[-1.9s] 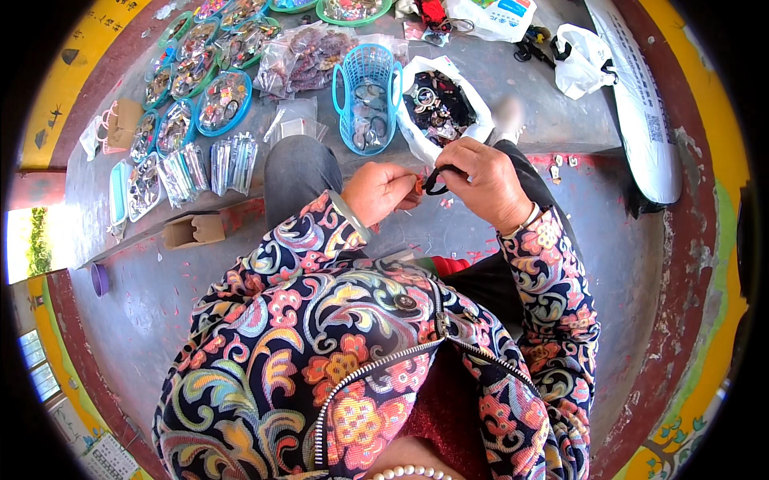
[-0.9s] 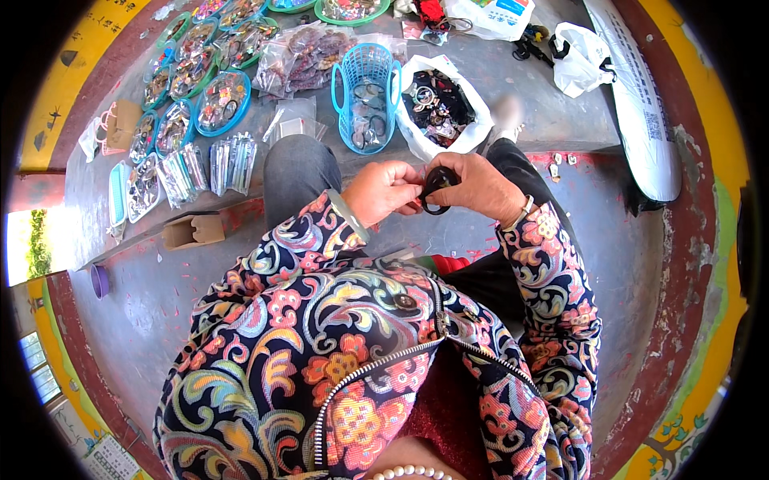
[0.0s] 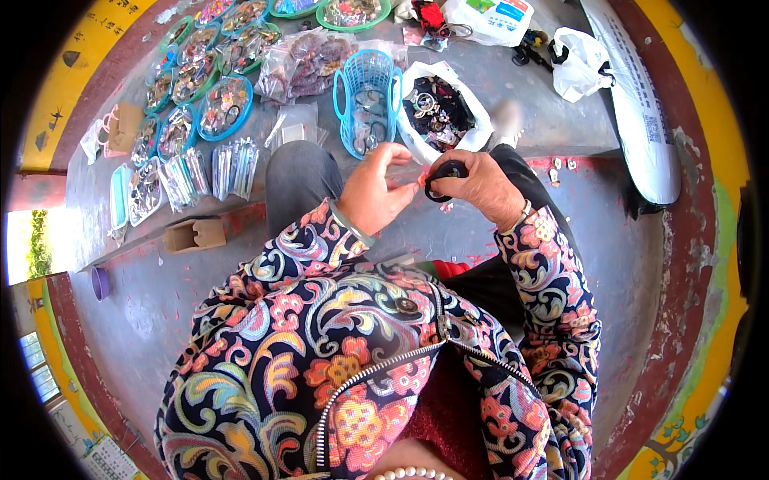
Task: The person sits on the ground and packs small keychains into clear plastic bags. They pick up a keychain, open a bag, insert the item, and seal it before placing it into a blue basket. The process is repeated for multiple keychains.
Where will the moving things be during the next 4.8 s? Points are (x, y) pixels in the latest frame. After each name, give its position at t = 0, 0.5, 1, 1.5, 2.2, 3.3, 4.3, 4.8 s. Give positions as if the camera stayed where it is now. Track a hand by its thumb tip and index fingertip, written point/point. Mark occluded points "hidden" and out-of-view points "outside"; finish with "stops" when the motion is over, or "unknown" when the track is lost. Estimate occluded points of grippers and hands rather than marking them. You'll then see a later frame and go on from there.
black hair ties with yellow and blue charms: (445, 179) (447, 171) (443, 175) (444, 179) (441, 180) (428, 178) (437, 181) (436, 185)
left hand: (412, 184)/(408, 156) (419, 184)/(424, 181) (418, 188)/(422, 185) (417, 185)/(422, 186) (414, 185)/(416, 189) (414, 182)/(418, 188) (420, 187)/(423, 190) (423, 190)/(426, 192)
right hand: (438, 188)/(437, 181) (435, 176)/(435, 168) (432, 181)/(430, 175) (437, 185)/(428, 179) (435, 182)/(433, 173) (434, 178)/(436, 165) (435, 184)/(434, 173) (433, 187)/(431, 177)

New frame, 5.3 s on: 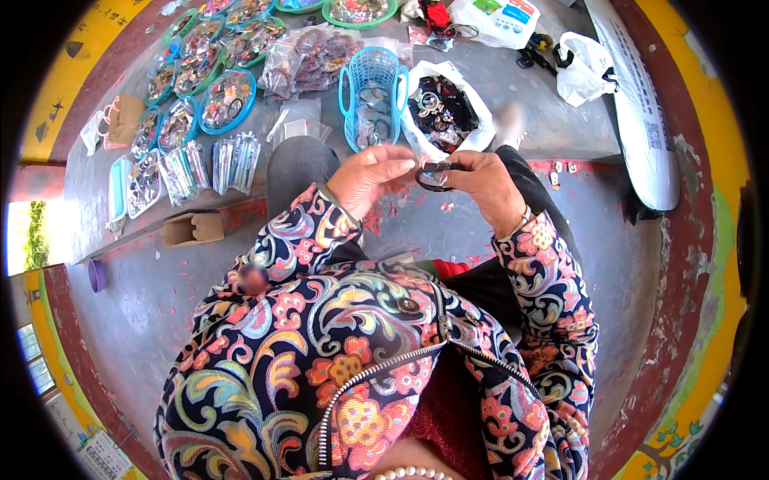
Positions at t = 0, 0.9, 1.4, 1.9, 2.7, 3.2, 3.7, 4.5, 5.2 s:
black hair ties with yellow and blue charms: (436, 176) (432, 174) (432, 179) (426, 175) (421, 166) (421, 170) (424, 176) (442, 181) (433, 171)
small clear plastic bag with pink strip: (399, 172) (408, 169) (398, 164) (404, 164) (392, 152) (394, 154) (407, 166) (408, 169) (392, 138)
left hand: (404, 162)/(413, 157) (408, 160)/(415, 153) (417, 169)/(424, 160) (418, 173)/(427, 162) (417, 178)/(423, 156) (418, 183)/(423, 156) (417, 189)/(424, 162) (416, 172)/(428, 157) (417, 174)/(427, 156)
right hand: (440, 173)/(434, 169) (443, 168)/(435, 166) (433, 172)/(429, 158) (434, 173)/(436, 174) (442, 172)/(442, 168) (445, 165)/(441, 177) (445, 171)/(442, 178) (455, 167)/(465, 170) (453, 166)/(448, 176)

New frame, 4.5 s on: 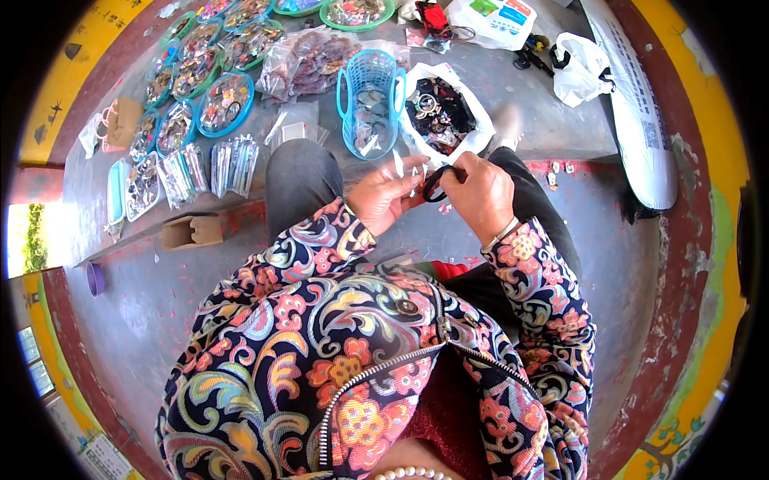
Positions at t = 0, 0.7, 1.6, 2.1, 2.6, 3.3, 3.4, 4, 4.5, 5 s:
black hair ties with yellow and blue charms: (440, 184) (431, 173) (419, 193) (416, 189) (415, 194) (424, 194) (425, 193) (419, 201) (424, 194) (429, 200)
small clear plastic bag with pink strip: (406, 172) (391, 141) (432, 154) (433, 147) (419, 183) (421, 185) (423, 184) (420, 194) (424, 195) (428, 201)
left hand: (414, 175)/(426, 160) (416, 176)/(425, 158) (408, 178)/(416, 176) (406, 175)/(413, 176) (413, 179)/(410, 186) (418, 183)/(418, 188) (419, 181)/(421, 184) (417, 183)/(413, 195) (409, 180)/(409, 199) (411, 181)/(399, 206)
right hand: (452, 170)/(463, 173) (451, 168)/(446, 178) (439, 172)/(439, 183) (447, 165)/(450, 165) (431, 187)/(438, 183) (432, 182)/(438, 178) (435, 178)/(441, 177) (433, 187)/(437, 185) (435, 186)/(442, 199) (442, 190)/(450, 202)

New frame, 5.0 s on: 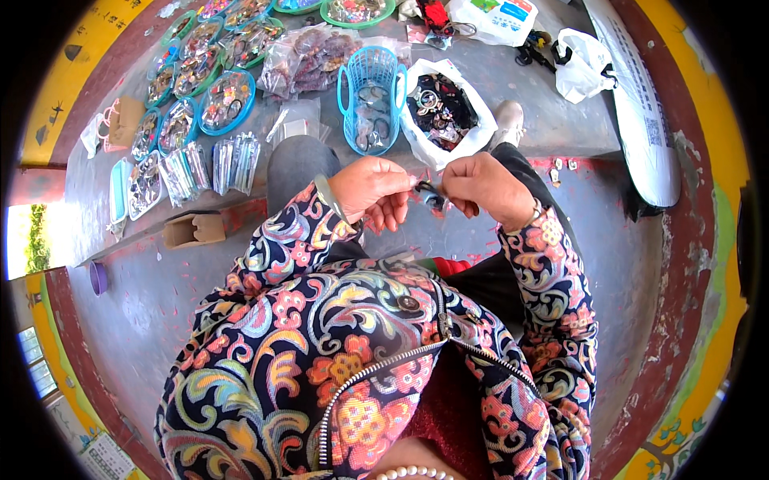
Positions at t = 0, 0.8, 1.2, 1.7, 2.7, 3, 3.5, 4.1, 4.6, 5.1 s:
black hair ties with yellow and blue charms: (431, 196) (437, 193) (436, 190) (424, 165) (430, 187) (436, 187) (433, 182) stops
small clear plastic bag with pink strip: (430, 197) (437, 190) (445, 173) (429, 150) (433, 161) (435, 161) (440, 168) stops
left hand: (412, 177)/(401, 202) (414, 165)/(406, 197) (424, 189)/(435, 181) (420, 171)/(421, 166) (424, 174)/(429, 178) (431, 190)/(429, 183) (428, 186)/(423, 165) (423, 184)/(421, 170) (420, 180)/(424, 165) (415, 176)/(415, 157)
right hand: (444, 185)/(452, 198) (451, 173)/(451, 185) (480, 149)/(449, 153) (451, 158)/(438, 156) (443, 169)/(439, 168) (441, 172)/(441, 175) (442, 168)/(443, 172) (442, 167)/(443, 170) (439, 169)/(441, 167) (447, 160)/(445, 164)

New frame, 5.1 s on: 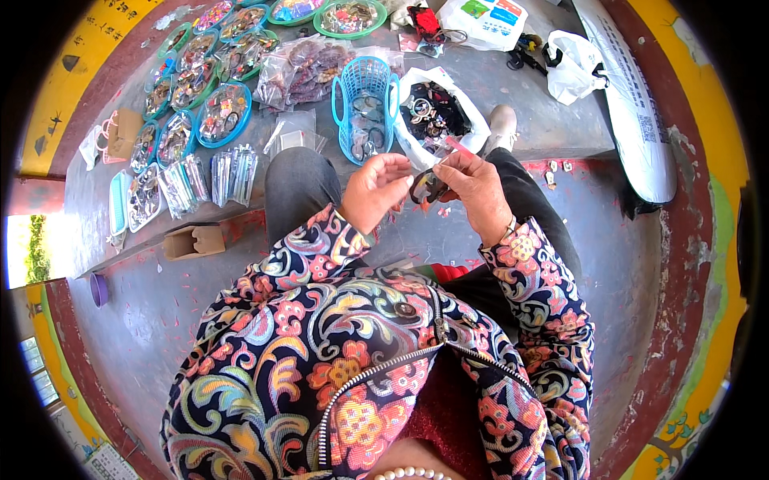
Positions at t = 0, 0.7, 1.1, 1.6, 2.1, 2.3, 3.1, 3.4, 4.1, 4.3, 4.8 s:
black hair ties with yellow and blue charms: (428, 186) (411, 167) (421, 181) (419, 186) (417, 191) (419, 198) (421, 197) (426, 199) (419, 194) (416, 196) (405, 193)
small clear plastic bag with pink strip: (437, 172) (416, 150) (426, 160) (420, 164) (416, 169) (418, 174) (418, 172) (420, 175) (416, 168) (417, 171) (413, 175)
left hand: (409, 184)/(409, 165) (408, 178)/(419, 167) (419, 188)/(426, 183) (405, 178)/(412, 175) (404, 170)/(415, 168) (407, 173)/(418, 174) (401, 165)/(417, 169) (403, 167)/(416, 168) (394, 158)/(406, 158) (393, 156)/(405, 157) (397, 161)/(411, 160)

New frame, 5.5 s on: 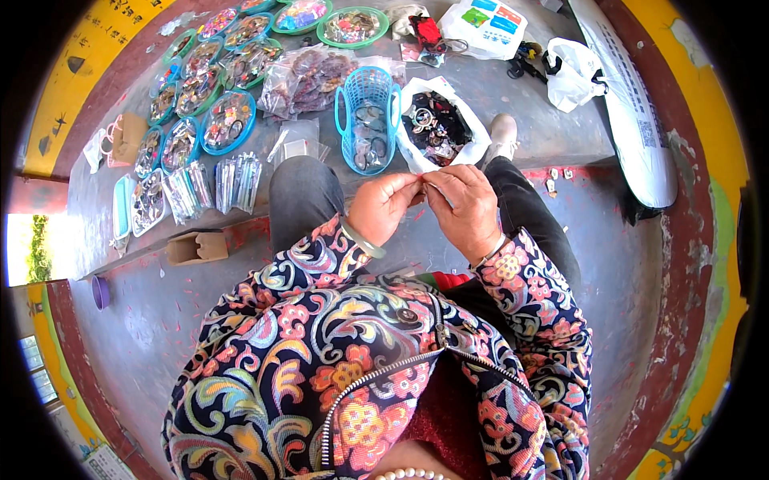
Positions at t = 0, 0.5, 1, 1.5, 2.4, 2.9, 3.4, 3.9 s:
left hand: (415, 186)/(424, 180) (411, 197)/(422, 181) (412, 202)/(422, 189) (413, 192)/(419, 187) (412, 186)/(418, 186) (413, 197)/(424, 184) stops
right hand: (434, 186)/(432, 176) (434, 194)/(433, 183) (433, 198)/(435, 194) (434, 193)/(428, 181) (435, 192)/(428, 179) (431, 196)/(432, 184) stops

